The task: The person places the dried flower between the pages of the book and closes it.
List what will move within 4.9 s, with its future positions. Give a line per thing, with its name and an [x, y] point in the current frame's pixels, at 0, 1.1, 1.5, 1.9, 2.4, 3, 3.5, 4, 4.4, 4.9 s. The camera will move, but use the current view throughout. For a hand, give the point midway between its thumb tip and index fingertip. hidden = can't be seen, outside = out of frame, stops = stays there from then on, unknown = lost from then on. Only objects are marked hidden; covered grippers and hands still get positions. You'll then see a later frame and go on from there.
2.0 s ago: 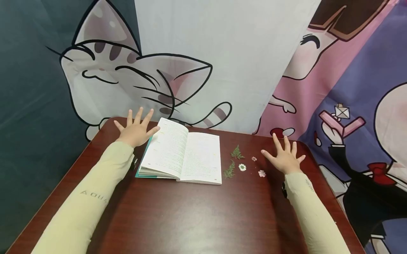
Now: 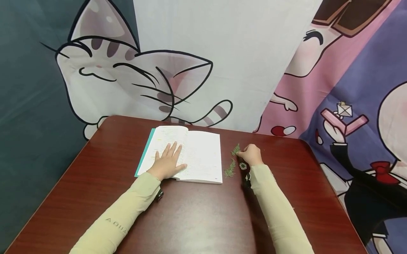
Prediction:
green dried fern sprig: [236, 150] [231, 145] [226, 144] [219, 144] [200, 145] [193, 146] stops
right hand: [240, 157] [235, 151] [230, 149] [221, 148] [203, 149] [196, 151] [194, 153] [196, 151] [203, 146] [217, 151]

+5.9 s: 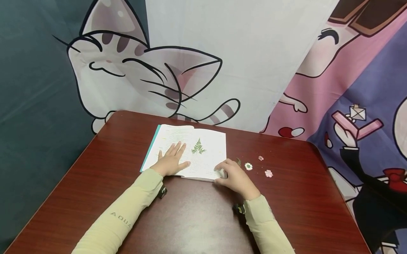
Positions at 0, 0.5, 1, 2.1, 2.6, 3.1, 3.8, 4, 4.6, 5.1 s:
right hand: [215, 177] [217, 177] [217, 172] [211, 143] [198, 147] [188, 147] [187, 148] [187, 148] [193, 148] [216, 150]

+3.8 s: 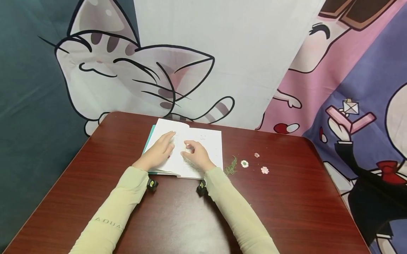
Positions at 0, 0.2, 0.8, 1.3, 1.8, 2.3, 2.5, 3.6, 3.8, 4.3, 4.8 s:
green dried fern sprig: [232, 167] [232, 167] [232, 167] [232, 167] [232, 167] [232, 167] [232, 167] [230, 166] [229, 165] [226, 160] [220, 157]
left hand: [173, 138] [177, 144] [178, 151] unknown
right hand: [182, 147] [182, 147] [189, 147] [211, 149] [232, 157] [245, 163] [243, 165] [234, 171] [236, 169] [231, 162] [223, 157]

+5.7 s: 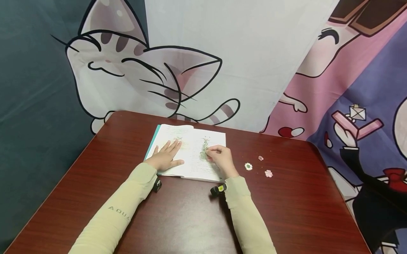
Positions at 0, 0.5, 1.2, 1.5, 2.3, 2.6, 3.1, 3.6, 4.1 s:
right hand: [206, 152] [199, 149] [198, 149] [198, 148] [217, 148] [224, 151] [224, 155] [224, 154] [226, 151]

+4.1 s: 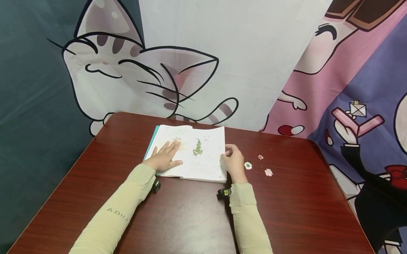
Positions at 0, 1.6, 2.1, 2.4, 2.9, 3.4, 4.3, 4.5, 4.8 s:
right hand: [224, 150] [193, 149] [190, 146] [188, 146] [187, 146] [187, 146] [190, 148] [197, 149] [213, 148]

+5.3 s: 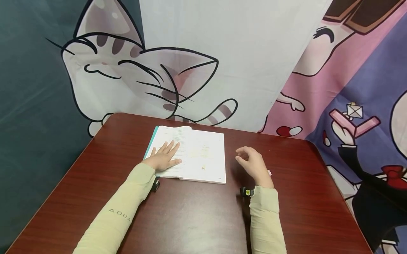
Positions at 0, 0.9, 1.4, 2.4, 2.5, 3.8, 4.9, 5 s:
white dried daisy: [247, 166] [247, 166] [246, 166] [247, 166] [247, 167] [238, 157] [210, 153] [206, 150]
right hand: [236, 156] [247, 168] [247, 167] [248, 169] [248, 169] [237, 160] [208, 153] [206, 151]

